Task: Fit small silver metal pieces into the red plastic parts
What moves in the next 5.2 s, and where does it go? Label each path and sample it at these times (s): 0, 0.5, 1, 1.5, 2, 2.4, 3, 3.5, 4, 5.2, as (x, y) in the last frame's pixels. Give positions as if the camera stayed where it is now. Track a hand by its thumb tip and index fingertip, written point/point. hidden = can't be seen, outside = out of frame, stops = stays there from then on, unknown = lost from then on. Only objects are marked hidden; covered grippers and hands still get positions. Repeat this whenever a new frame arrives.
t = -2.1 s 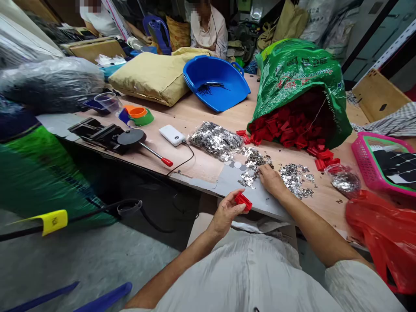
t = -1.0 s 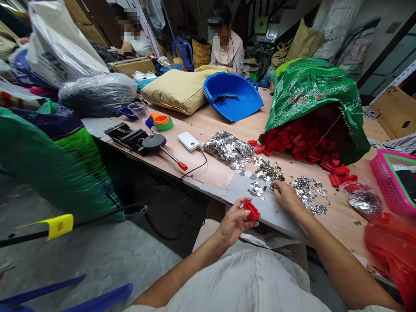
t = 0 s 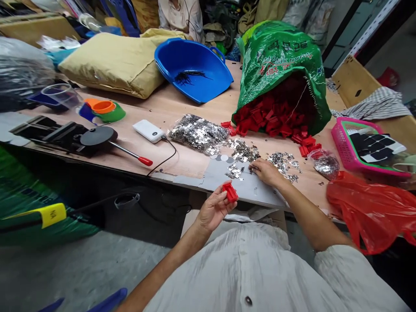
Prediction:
red plastic part: (230, 192) (230, 192) (240, 185) (244, 189) (244, 186) (241, 181) (242, 177) (240, 180) (234, 179) (239, 189)
small yellow-handled screwdriver: hidden hidden (255, 173) (258, 174) (256, 175) (259, 173) (255, 175) (263, 175) (266, 171) (259, 187)
left hand: (228, 193)/(230, 182) (229, 194)/(230, 182) (245, 170)/(246, 178) (252, 178)/(248, 182) (250, 179)/(248, 183) (247, 180)/(247, 185) (249, 178)/(248, 183) (247, 182)/(246, 186) (240, 179)/(237, 184) (243, 191)/(241, 176)
right hand: (255, 170)/(249, 169) (253, 168)/(251, 168) (252, 172)/(247, 172) (255, 173)/(251, 173) (253, 176)/(247, 171) (256, 174)/(253, 171) (259, 176)/(257, 178) (259, 174)/(258, 176) (264, 171)/(261, 170) (252, 187)/(251, 187)

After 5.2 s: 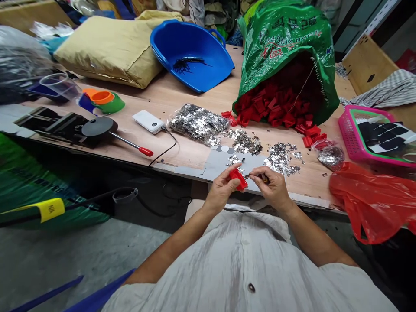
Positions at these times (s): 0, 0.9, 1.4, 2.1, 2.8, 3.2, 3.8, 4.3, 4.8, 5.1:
red plastic part: (238, 179) (242, 188) (243, 189) (246, 192) (247, 183) (246, 188) (249, 197) (244, 188) (243, 184) (243, 184)
small yellow-handled screwdriver: (259, 177) (255, 184) (260, 178) (262, 178) (264, 176) (262, 179) (262, 191) hidden hidden hidden
left hand: (242, 180)/(241, 166) (241, 176)/(251, 181) (242, 177)/(248, 177) (245, 181)/(246, 185) (251, 188)/(253, 178) (252, 192)/(254, 183) (252, 205)/(254, 194) (246, 194)/(245, 184) (247, 189)/(247, 174) (247, 189)/(248, 176)
right hand: (251, 177)/(250, 176) (251, 186)/(246, 185) (252, 181)/(251, 183) (251, 186)/(256, 187) (255, 180)/(260, 182) (252, 185)/(258, 185) (253, 195)/(257, 192) (268, 174)/(267, 173) (266, 169)/(267, 170) (265, 170)/(266, 170)

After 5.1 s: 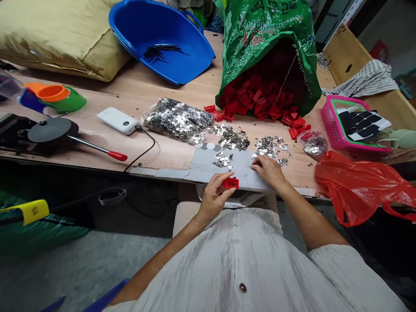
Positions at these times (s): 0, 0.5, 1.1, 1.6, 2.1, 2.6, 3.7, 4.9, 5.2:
small yellow-handled screwdriver: hidden hidden hidden hidden (262, 161) (254, 172) (243, 179) (238, 184) (237, 183)
left hand: (235, 188)/(235, 174) (235, 188)/(235, 174) (235, 189)/(235, 175) (235, 189)/(235, 174) (238, 185)/(234, 173) (243, 184)/(241, 175) (229, 185)/(231, 176) stops
right hand: (253, 166)/(254, 165) (254, 165)/(254, 165) (255, 166)/(254, 166) (255, 167)/(254, 167) (250, 165)/(252, 163) (242, 174)/(244, 175) (244, 182)/(238, 177) (240, 186)/(234, 185) (238, 186)/(233, 185)

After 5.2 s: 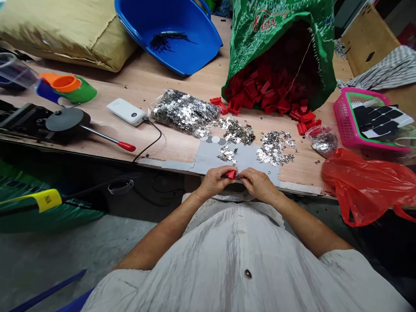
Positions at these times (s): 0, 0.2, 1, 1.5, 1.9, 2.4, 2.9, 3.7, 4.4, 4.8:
red plastic part: (231, 174) (230, 176) (235, 182) (233, 186) hidden hidden hidden hidden hidden hidden
red plastic part: hidden hidden hidden hidden hidden hidden (263, 115) (232, 186) (224, 179) (229, 182)
small yellow-handled screwdriver: (241, 178) (250, 176) hidden hidden hidden hidden hidden hidden (248, 167) (247, 171)
left hand: (236, 181)/(238, 172) (237, 181)/(234, 171) (230, 176)/(230, 182) (230, 182)/(228, 187) (228, 186)/(220, 186) (229, 188)/(221, 190) (228, 188)/(225, 189) (234, 193)/(232, 181) (227, 185)/(225, 174) (225, 181)/(231, 167)
right hand: (243, 180)/(238, 179) (248, 179)/(242, 174) (241, 183)/(234, 177) (245, 168)/(239, 169) (255, 143)/(253, 140) (271, 120)/(272, 109) (263, 118)/(264, 116) (237, 178)/(234, 179) (238, 170)/(240, 170) (239, 173)/(238, 172)

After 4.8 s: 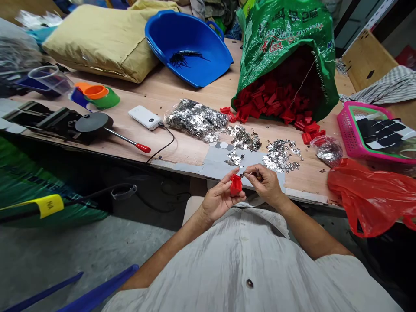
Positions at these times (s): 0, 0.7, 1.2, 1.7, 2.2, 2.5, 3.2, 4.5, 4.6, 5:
red plastic part: (236, 185) (238, 189) (240, 193) (245, 183) (244, 183) (242, 186) (240, 183) (241, 175) stops
small yellow-handled screwdriver: (254, 174) (254, 177) (254, 178) (259, 180) (258, 179) (256, 182) (267, 169) hidden hidden (257, 175)
left hand: (233, 183)/(238, 171) (236, 185)/(244, 176) (238, 190)/(247, 179) (244, 188)/(248, 176) (248, 187)/(248, 180) (248, 191)/(247, 182) (243, 190)/(241, 179) (242, 179)/(242, 162) (243, 180)/(244, 164) (244, 182)/(243, 168)
right hand: (246, 175)/(246, 175) (245, 184)/(241, 184) (244, 185)/(250, 184) (249, 184)/(254, 182) (249, 182)/(254, 182) (248, 185)/(252, 183) (259, 172)/(258, 169) (251, 181)/(248, 184) (250, 184)/(247, 185) (254, 180)/(248, 173)

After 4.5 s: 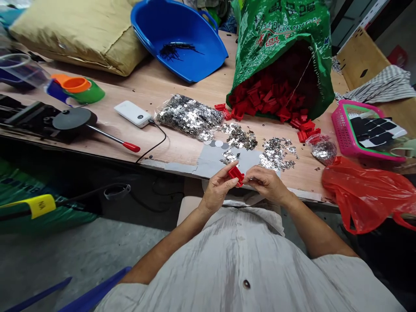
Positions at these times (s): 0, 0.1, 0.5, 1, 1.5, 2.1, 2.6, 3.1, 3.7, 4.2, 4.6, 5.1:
red plastic part: (237, 175) (237, 175) (236, 176) (231, 175) (231, 176) (228, 176) (235, 182) (236, 185) hidden hidden hidden hidden
red plastic part: hidden hidden hidden hidden hidden hidden hidden hidden hidden (238, 115) (236, 132) (228, 174)
small yellow-handled screwdriver: hidden hidden (252, 174) (245, 180) (244, 180) (248, 178) hidden hidden hidden hidden hidden (246, 163)
left hand: (238, 180)/(238, 162) (239, 181)/(239, 164) (239, 182)/(238, 167) (234, 181)/(239, 170) (235, 181)/(238, 173) (236, 181)/(233, 172) (233, 177)/(234, 179) (233, 178)/(231, 184) (228, 192)/(223, 191) (224, 193)/(221, 191) (226, 191)/(230, 185) (229, 180)/(228, 171)
right hand: (247, 181)/(243, 184) (246, 184)/(243, 185) (250, 180)/(243, 173) (245, 181)/(240, 180) (244, 181)/(240, 180) (246, 181)/(241, 176) (243, 185)/(234, 178) (243, 182)/(235, 179) (252, 150)/(250, 147) (240, 121)/(239, 116) (241, 135)/(240, 137) (241, 164)/(236, 164)

